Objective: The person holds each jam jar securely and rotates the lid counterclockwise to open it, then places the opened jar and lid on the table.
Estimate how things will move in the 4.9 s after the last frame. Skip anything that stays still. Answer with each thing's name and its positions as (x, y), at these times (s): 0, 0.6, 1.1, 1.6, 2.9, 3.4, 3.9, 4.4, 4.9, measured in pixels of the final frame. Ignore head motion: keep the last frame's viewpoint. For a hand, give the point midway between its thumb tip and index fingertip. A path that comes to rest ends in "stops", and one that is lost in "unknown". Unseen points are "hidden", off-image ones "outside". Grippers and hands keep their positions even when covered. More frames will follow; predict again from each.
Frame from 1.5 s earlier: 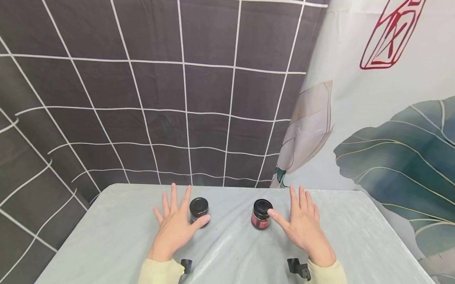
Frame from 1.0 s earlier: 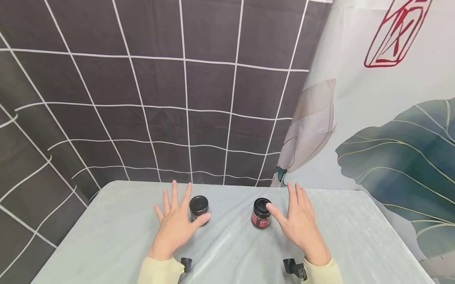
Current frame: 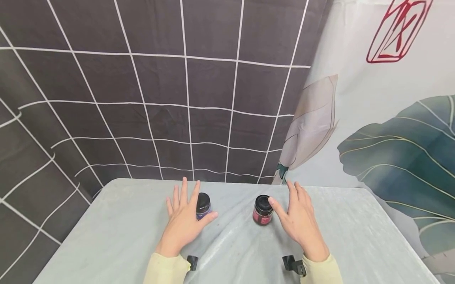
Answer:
left hand: (210, 198) (213, 198) (215, 198) (216, 197) (227, 198) (229, 198) (237, 197) unknown

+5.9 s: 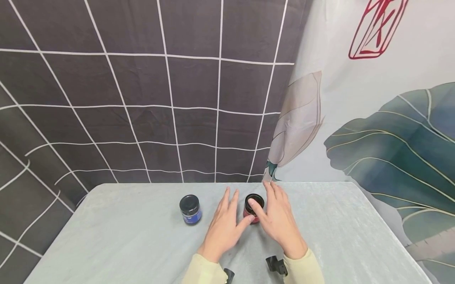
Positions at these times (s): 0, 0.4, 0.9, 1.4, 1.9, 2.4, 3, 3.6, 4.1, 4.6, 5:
left hand: (248, 204) (251, 205) (253, 206) (254, 208) stops

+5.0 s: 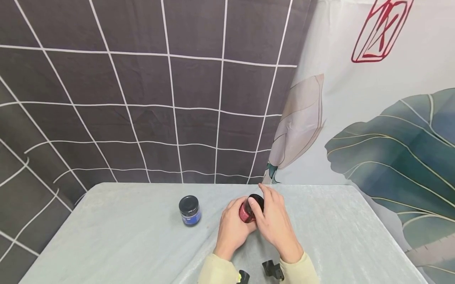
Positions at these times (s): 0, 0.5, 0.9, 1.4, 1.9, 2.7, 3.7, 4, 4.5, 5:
right hand: (259, 192) (257, 194) (256, 197) (257, 199) (256, 200) (257, 197) (255, 198) stops

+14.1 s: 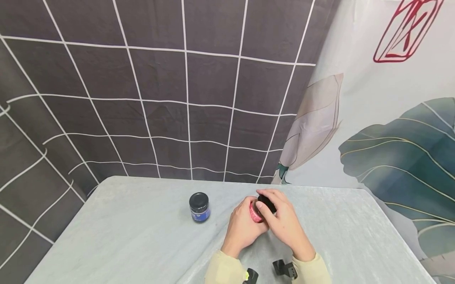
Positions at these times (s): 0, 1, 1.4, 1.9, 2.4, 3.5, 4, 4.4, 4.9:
black jar lid: (267, 204) (264, 203) (264, 203) (264, 202) (266, 201) (271, 194) (274, 193) stops
left hand: (267, 212) (264, 210) (264, 210) (264, 210) (264, 209) (262, 209) (259, 207) stops
right hand: (260, 199) (259, 199) (259, 199) (259, 198) (260, 197) (267, 192) (272, 189) stops

